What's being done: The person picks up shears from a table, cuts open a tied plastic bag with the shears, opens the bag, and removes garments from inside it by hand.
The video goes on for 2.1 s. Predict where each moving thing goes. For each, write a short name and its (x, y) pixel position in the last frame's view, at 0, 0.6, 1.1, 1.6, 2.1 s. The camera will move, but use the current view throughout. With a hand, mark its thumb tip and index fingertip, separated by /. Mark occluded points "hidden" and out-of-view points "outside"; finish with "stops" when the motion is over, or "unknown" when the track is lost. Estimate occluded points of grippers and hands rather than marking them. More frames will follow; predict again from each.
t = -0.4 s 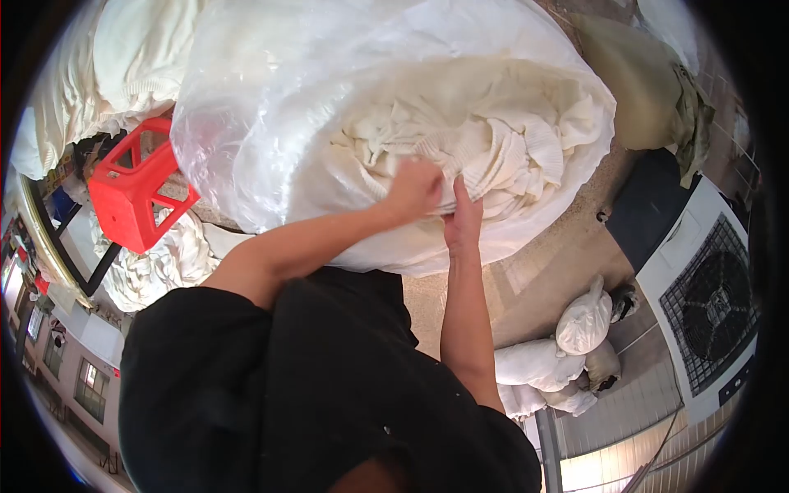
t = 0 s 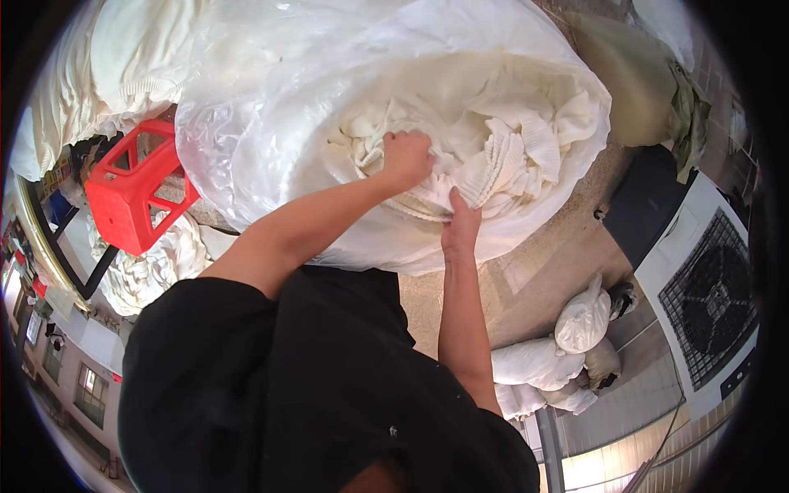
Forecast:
bundle of cream knit garments: (478, 165) (474, 171) (471, 207) (520, 262) hidden
left hand: (435, 157)/(431, 143) (433, 239)/(448, 206) (425, 248)/(423, 201) (451, 316)/(464, 277) unknown
right hand: (455, 188)/(467, 178) (457, 195)/(468, 184) (448, 249)/(467, 224) (588, 305)/(594, 242) unknown

